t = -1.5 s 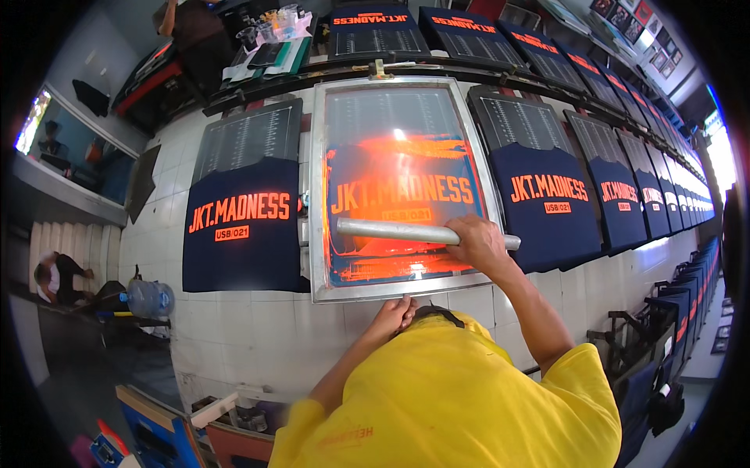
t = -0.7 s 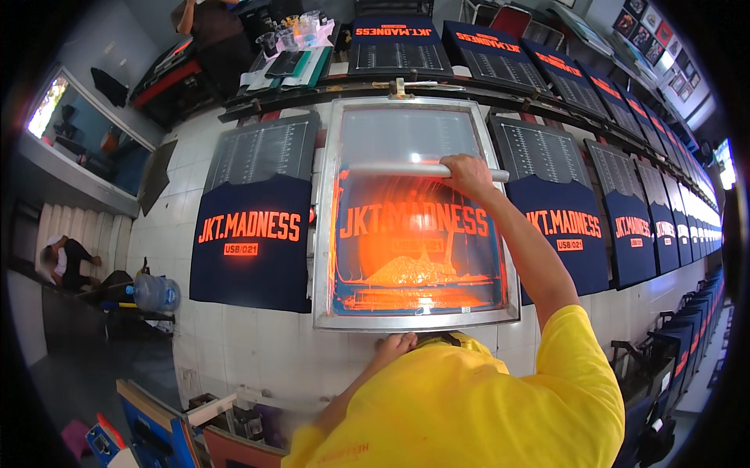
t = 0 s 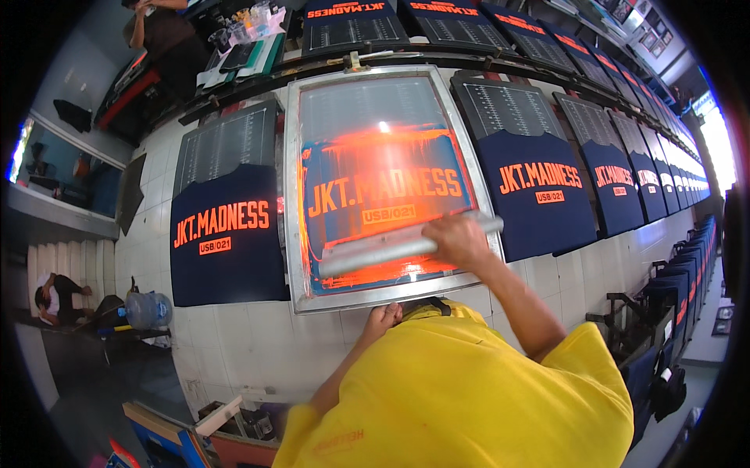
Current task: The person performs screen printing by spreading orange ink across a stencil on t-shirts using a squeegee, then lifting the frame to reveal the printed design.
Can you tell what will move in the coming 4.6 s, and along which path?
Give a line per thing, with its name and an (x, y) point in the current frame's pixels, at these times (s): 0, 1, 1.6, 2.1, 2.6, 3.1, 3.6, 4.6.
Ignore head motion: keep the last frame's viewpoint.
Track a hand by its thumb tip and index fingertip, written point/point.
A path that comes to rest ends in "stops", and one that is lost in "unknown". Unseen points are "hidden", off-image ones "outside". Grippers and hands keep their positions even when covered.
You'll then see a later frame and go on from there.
metal-handled squeegee: (410, 246) (411, 285) (409, 281) (407, 283) (410, 283) (407, 275) (408, 266) (402, 215)
left hand: (395, 302)/(396, 319) (397, 304)/(399, 314) (344, 324)/(353, 322) (293, 276)/(290, 270) (293, 274)/(289, 270) (342, 303)/(345, 284) (334, 287)/(339, 267) (326, 233)/(334, 217)
right hand: (437, 246)/(432, 237) (431, 296)/(429, 281) (493, 242)/(497, 229) (490, 233)/(487, 227) (491, 234)/(491, 229) (483, 281)/(474, 258) (477, 271)/(477, 259) (471, 215)/(465, 199)

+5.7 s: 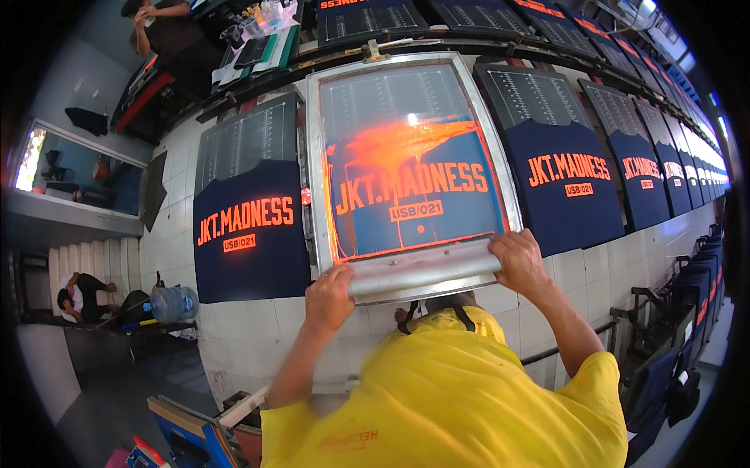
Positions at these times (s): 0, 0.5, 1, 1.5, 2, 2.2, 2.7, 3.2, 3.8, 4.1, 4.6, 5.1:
aluminium screen printing frame: (407, 168) (407, 168) (407, 168) (407, 168) (407, 168) (407, 168) (407, 168) (404, 166) (402, 164) (398, 165) (476, 170) (593, 220)
metal-handled squeegee: (422, 267) (415, 251) (403, 169) (395, 148) (419, 224) (427, 264) (427, 278) (425, 280) (420, 284) (416, 280) (487, 290) (565, 319)
left hand: (342, 288)/(350, 271) (340, 269)/(348, 255) (329, 185)/(337, 172) (320, 167)/(326, 159) (332, 246)/(341, 228) (348, 282)/(357, 267) (361, 307)/(363, 284) (317, 269)/(314, 262) (305, 263)/(310, 269) (301, 260)/(308, 265) (374, 257)/(375, 257) (514, 255)/(509, 251)
right hand: (501, 263)/(495, 252) (492, 247)/(486, 236) (473, 166)/(469, 156) (470, 144)/(469, 135) (502, 226)/(499, 213) (503, 264)/(499, 250) (479, 299)/(492, 265) (518, 237)/(515, 229) (514, 230)/(511, 229) (510, 225)/(505, 224) (581, 246)/(573, 249) (633, 318)/(625, 323)

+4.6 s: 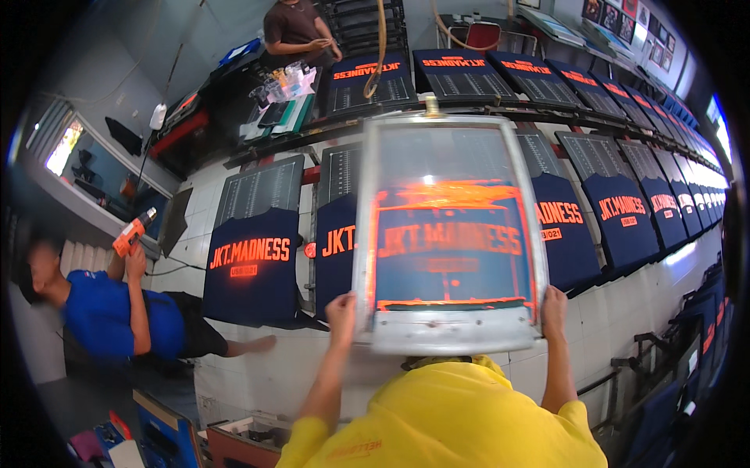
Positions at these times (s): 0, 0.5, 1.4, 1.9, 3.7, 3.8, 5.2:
aluminium screen printing frame: (448, 225) (564, 263) (549, 215) (525, 211) stops
metal-handled squeegee: (452, 330) (537, 361) (568, 304) (549, 296) (544, 289) (546, 288) (531, 182)
left hand: (351, 294)/(354, 296) (476, 297)/(474, 295) (491, 283)/(485, 282) (468, 284)/(462, 285) (455, 274)/(450, 286) (454, 274)/(451, 285) (544, 306)/(546, 322)
right hand: (550, 288)/(544, 292) (619, 356)/(611, 362) (623, 262)/(617, 269) (602, 248)/(597, 257) (596, 243)/(594, 240) (596, 243)/(596, 238) (546, 186)/(544, 177)

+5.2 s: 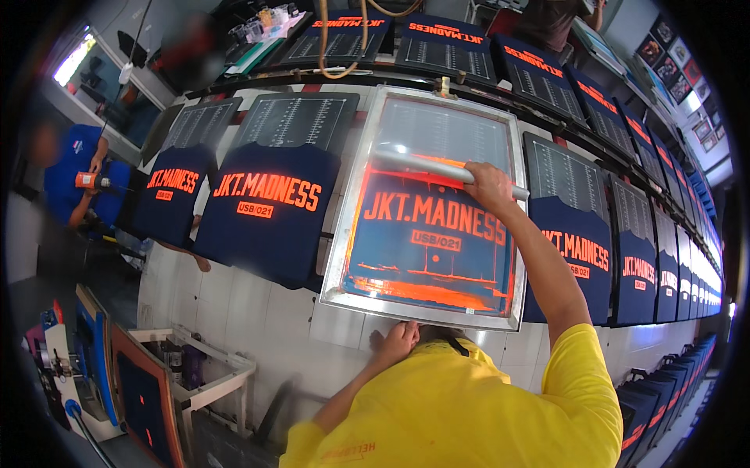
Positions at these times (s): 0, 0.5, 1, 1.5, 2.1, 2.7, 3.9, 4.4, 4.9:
metal-handled squeegee: (448, 174) (442, 178) (434, 222) (455, 248) (459, 182) (441, 296) (436, 305) stops
left hand: (414, 320)/(414, 338) (416, 321)/(414, 342) (416, 319)/(413, 339) (415, 319)/(411, 340) (412, 323)/(405, 342) (413, 318)/(405, 339) (408, 322)/(408, 330) (396, 335)/(400, 336) (324, 265)/(322, 259)
right hand: (467, 185)/(468, 174) (457, 189)/(460, 177) (454, 232)/(454, 223) (476, 256)/(478, 244) (477, 191)/(476, 182) (464, 306)/(463, 294) (457, 319)/(456, 309) (466, 315)/(478, 298) (518, 291)/(517, 283)

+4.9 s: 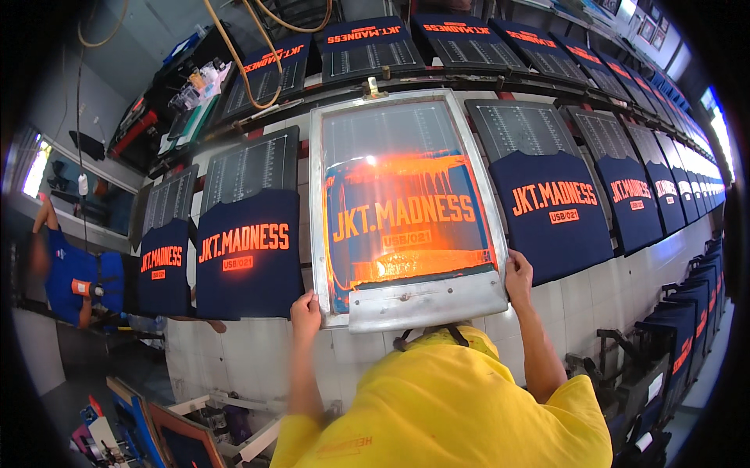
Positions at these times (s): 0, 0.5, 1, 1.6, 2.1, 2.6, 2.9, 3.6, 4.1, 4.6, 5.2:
metal-handled squeegee: (428, 302) (428, 306) (425, 304) (427, 285) (422, 248) (410, 184) (407, 209) (409, 287) (411, 299) (400, 237) (392, 183)
left hand: (315, 294)/(313, 290) (314, 294)/(312, 290) (363, 336)/(365, 313) (354, 305)/(360, 287) (351, 269)/(358, 250) (341, 199)/(347, 189) (330, 228)/(339, 214) (335, 301)/(343, 287) (335, 315)/(343, 299) (328, 254)/(335, 237) (321, 198)/(330, 189)
right hand: (509, 259)/(507, 251) (509, 262)/(507, 255) (495, 313)/(484, 285) (494, 286)/(492, 273) (489, 244)/(485, 235) (470, 175)/(469, 168) (475, 201)/(475, 195) (478, 285)/(475, 277) (479, 298)/(474, 285) (467, 236)/(464, 227) (456, 179)/(455, 174)

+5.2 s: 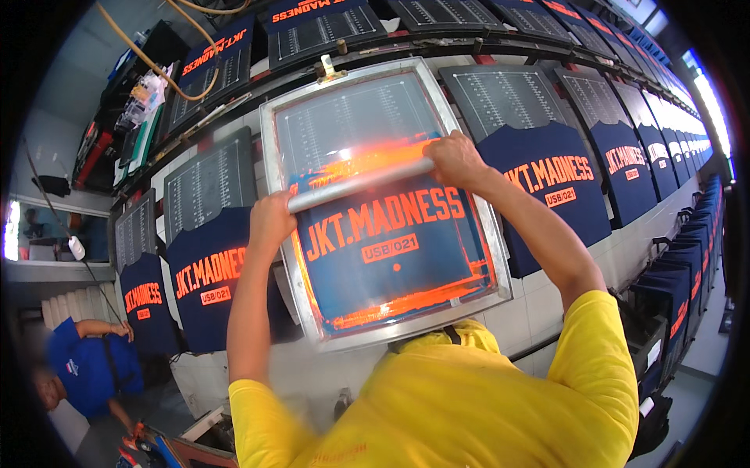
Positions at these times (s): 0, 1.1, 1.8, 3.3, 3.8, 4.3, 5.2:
aluminium screen printing frame: (380, 197) (380, 197) (372, 198) (501, 164) (607, 195) (596, 181) (543, 171)
metal-handled squeegee: (363, 184) (404, 313) (401, 308) (511, 287) (596, 280) (591, 268) (568, 265)
left hand: (286, 212)/(294, 200) (337, 341)/(342, 322) (295, 305)/(295, 309) (406, 269)/(406, 264) (567, 237)/(555, 233) (562, 226)/(550, 224) (494, 266)/(485, 265)
right hand: (438, 169)/(436, 163) (469, 317)/(472, 293) (498, 250)/(496, 239) (590, 236)/(584, 234) (645, 270)/(638, 268) (637, 251)/(630, 252) (614, 210)/(611, 219)

